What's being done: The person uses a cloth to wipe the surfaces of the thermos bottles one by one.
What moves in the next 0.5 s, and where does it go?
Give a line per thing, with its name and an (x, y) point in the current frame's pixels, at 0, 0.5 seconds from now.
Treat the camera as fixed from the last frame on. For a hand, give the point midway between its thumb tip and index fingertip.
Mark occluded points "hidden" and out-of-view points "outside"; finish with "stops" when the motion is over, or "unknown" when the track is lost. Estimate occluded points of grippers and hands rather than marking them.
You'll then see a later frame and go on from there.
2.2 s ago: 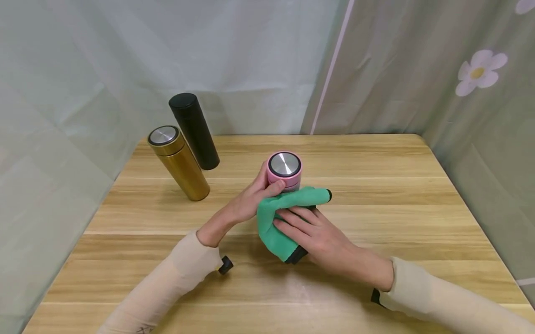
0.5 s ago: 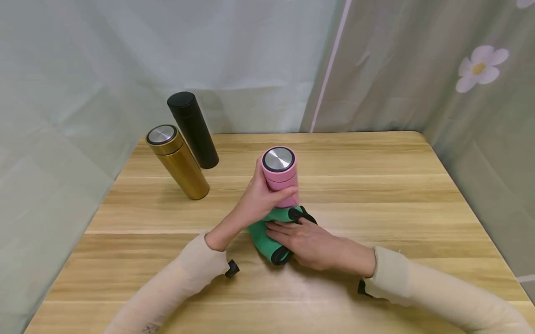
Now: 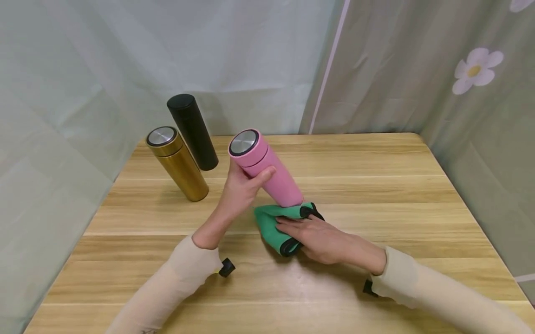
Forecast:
pink thermos bottle: (269, 172) (253, 169)
green cloth with black trim: (284, 227) (323, 221)
left hand: (256, 155) (229, 147)
right hand: (281, 235) (311, 218)

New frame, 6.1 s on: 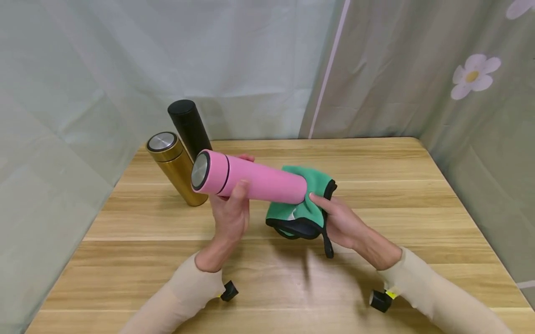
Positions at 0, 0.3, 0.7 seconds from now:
pink thermos bottle: (251, 180) (244, 182) (229, 183)
green cloth with black trim: (303, 202) (301, 211) (299, 215)
left hand: (230, 167) (226, 171) (211, 168)

